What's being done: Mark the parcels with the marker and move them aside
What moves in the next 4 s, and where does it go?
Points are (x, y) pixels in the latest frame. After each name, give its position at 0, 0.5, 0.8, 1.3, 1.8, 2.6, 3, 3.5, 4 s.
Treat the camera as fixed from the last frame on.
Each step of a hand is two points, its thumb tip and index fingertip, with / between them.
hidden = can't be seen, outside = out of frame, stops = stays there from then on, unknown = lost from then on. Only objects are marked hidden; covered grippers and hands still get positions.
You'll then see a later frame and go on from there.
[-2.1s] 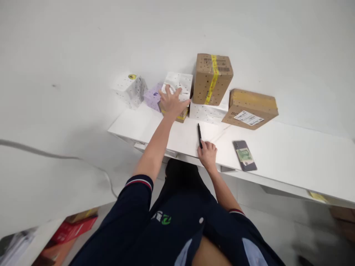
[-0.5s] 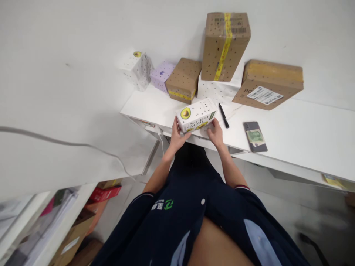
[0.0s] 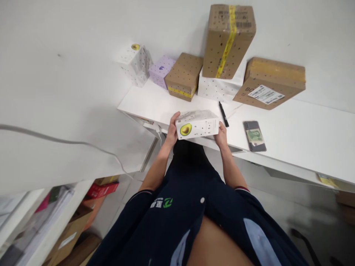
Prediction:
black marker: (224, 114) (224, 114) (224, 114) (224, 114) (224, 114) (224, 114) (224, 114) (222, 111) (234, 109)
left hand: (170, 125)/(178, 113) (180, 130)/(178, 124) (178, 125)/(175, 118) (180, 128)/(175, 116) (177, 128)/(176, 123) (184, 139)/(181, 132) (183, 134)/(180, 132) stops
right hand: (214, 124)/(213, 125) (213, 127)/(210, 129) (214, 124)/(210, 123) (214, 124)/(213, 116) (220, 122)/(215, 123) (216, 129)/(216, 131) (214, 128)/(215, 128) (221, 118)/(223, 111) (232, 110)/(233, 104)

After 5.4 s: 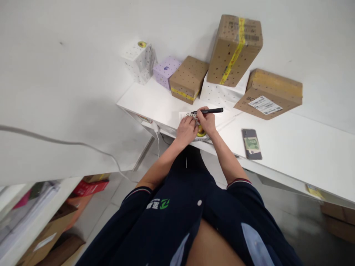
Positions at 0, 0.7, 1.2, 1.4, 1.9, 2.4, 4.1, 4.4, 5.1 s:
white Super Meal avocado box: (196, 124) (196, 124) (198, 126) (198, 126) (198, 126) (198, 126) (204, 125) stops
black marker: (208, 111) (208, 111) (225, 122) (219, 125) stops
smartphone with banknote in case: (251, 144) (251, 144) (251, 144) (251, 144) (251, 144) (250, 142) (187, 134) stops
right hand: (197, 110)/(198, 112) (197, 110)/(198, 112) (224, 117)/(222, 109) (220, 126)/(218, 118) (231, 132)/(235, 123) (243, 144)/(256, 139) (196, 130)/(180, 131) (197, 130)/(181, 129) (195, 130)/(182, 128)

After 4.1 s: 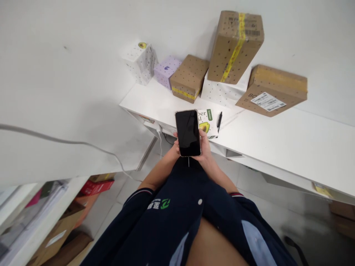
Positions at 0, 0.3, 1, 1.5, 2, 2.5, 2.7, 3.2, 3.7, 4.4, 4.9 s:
white Super Meal avocado box: (204, 123) (204, 123) (204, 123) (204, 123) (204, 123) (193, 122) (199, 126) (199, 126) (183, 121) (122, 82) (122, 79)
smartphone with banknote in case: (188, 133) (188, 133) (188, 133) (189, 133) (189, 133) (210, 132) (231, 132) (248, 134) (242, 133) (242, 133) (245, 136)
right hand: (197, 128)/(181, 130) (198, 129)/(182, 128) (196, 129)/(183, 127) (197, 128)/(182, 127) (198, 128)/(182, 127) (219, 127)/(202, 125) (241, 129)/(224, 125) (241, 136)/(252, 130) (238, 138)/(246, 132) (239, 135)/(245, 132) (220, 133)/(221, 128)

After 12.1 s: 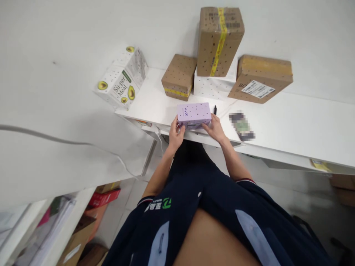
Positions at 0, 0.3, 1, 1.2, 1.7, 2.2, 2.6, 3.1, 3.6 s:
black marker: (215, 111) (214, 118) (253, 115) (228, 103) (204, 106) (202, 106) (202, 106) (229, 108) (216, 120)
left hand: (184, 126)/(177, 115) (183, 127)/(174, 117) (189, 121)/(186, 118) (190, 122)/(187, 118) stops
right hand: (203, 125)/(205, 113) (218, 122)/(212, 115) (251, 109)/(246, 112) (224, 101)/(222, 98) (192, 103)/(191, 103) (189, 105)/(192, 109) (189, 105)/(192, 109) (219, 98)/(217, 98) (220, 118)/(217, 108)

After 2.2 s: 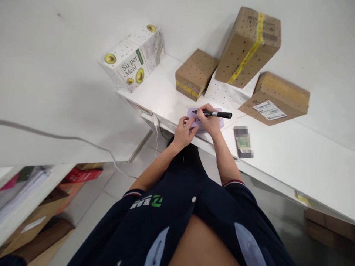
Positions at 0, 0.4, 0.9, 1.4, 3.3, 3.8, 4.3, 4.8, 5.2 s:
black marker: (212, 114) (212, 114) (239, 124) (219, 130) (222, 128) stops
smartphone with banknote in case: (243, 142) (243, 142) (243, 142) (243, 142) (194, 143) (195, 144) (196, 142) (210, 141) (246, 136)
small purple dotted box: (201, 120) (200, 120) (205, 120) (205, 120) (216, 125) (216, 125) (216, 125) (199, 120) (208, 124)
left hand: (198, 127)/(194, 118) (198, 127)/(194, 118) (198, 127)/(193, 118) (196, 127)/(193, 118) (184, 148)/(184, 132) (188, 146)/(183, 133) unknown
right hand: (198, 109)/(200, 114) (199, 109)/(200, 114) (232, 111)/(230, 109) (225, 129)/(224, 119) (205, 136)/(183, 133) (208, 136)/(181, 133) (207, 136)/(186, 134) (221, 138)/(202, 134) (239, 140)/(249, 134)

